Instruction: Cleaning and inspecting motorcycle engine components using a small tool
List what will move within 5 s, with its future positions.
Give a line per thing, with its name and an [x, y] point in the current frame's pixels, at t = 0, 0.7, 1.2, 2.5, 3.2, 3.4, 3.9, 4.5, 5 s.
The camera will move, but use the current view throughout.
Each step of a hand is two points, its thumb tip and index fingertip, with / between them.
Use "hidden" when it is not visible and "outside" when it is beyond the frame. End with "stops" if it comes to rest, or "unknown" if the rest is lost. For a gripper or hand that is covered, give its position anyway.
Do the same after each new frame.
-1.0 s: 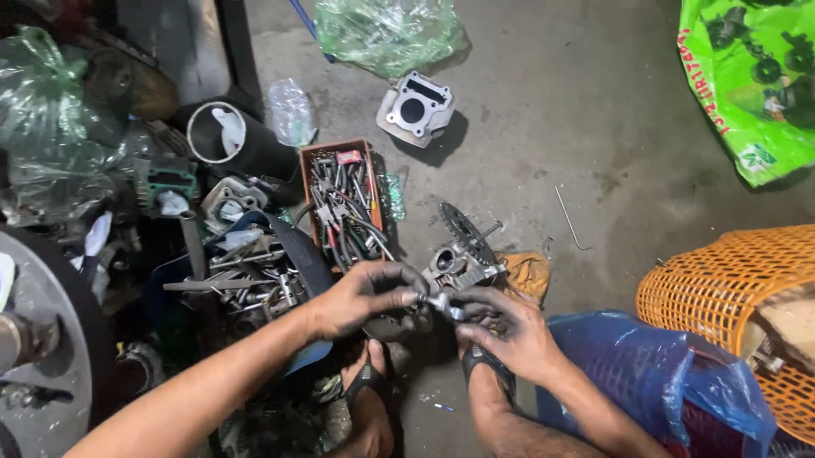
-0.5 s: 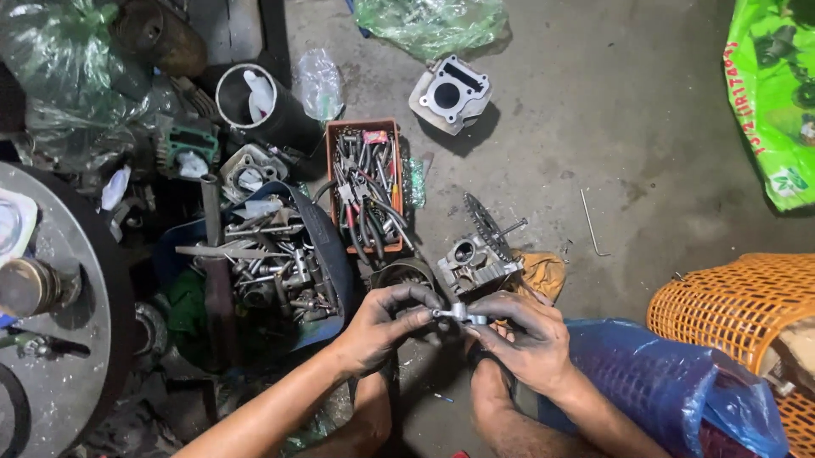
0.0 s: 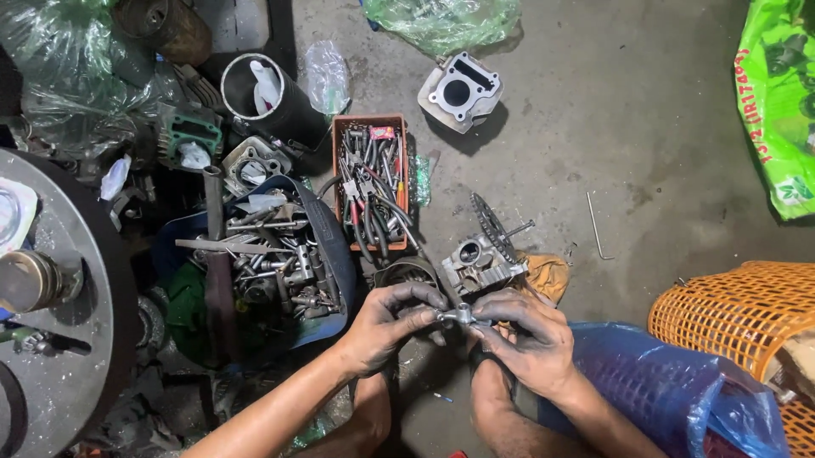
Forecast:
silver metal rocker arm: [462, 314] [464, 314] [466, 304] outside [534, 323] [544, 259] hidden hidden hidden
left hand: [434, 314]/[441, 309] [435, 315]/[443, 311] [440, 314]/[446, 302] outside [498, 355]/[491, 329] [518, 284]/[510, 261] unknown
right hand: [473, 325]/[477, 317] [473, 314]/[478, 316] [475, 315]/[480, 302] outside [537, 345]/[540, 315] [554, 273]/[546, 259] unknown

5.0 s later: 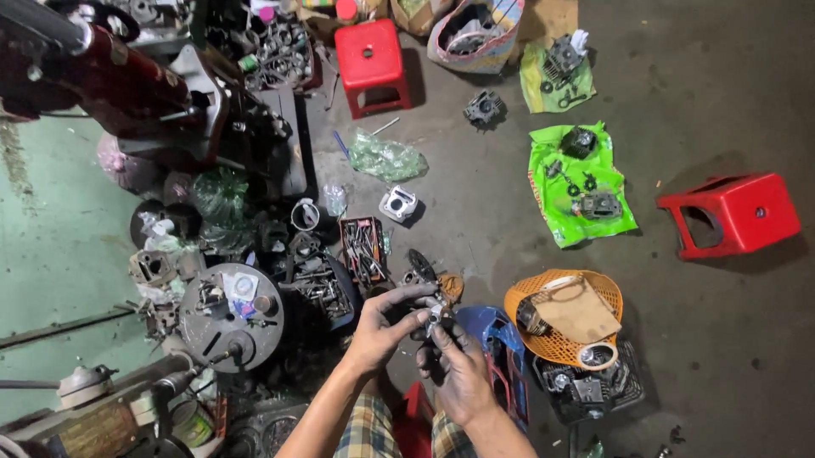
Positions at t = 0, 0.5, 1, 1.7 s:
silver metal rocker arm: [434, 314] [427, 318] [427, 339] [481, 363]
left hand: [430, 312]/[436, 288] [421, 323]/[420, 303] [427, 344]/[416, 302] [494, 370]/[460, 327]
right hand: [435, 327]/[428, 318] [426, 338]/[427, 329] [429, 353]/[423, 343] [483, 408]/[454, 375]

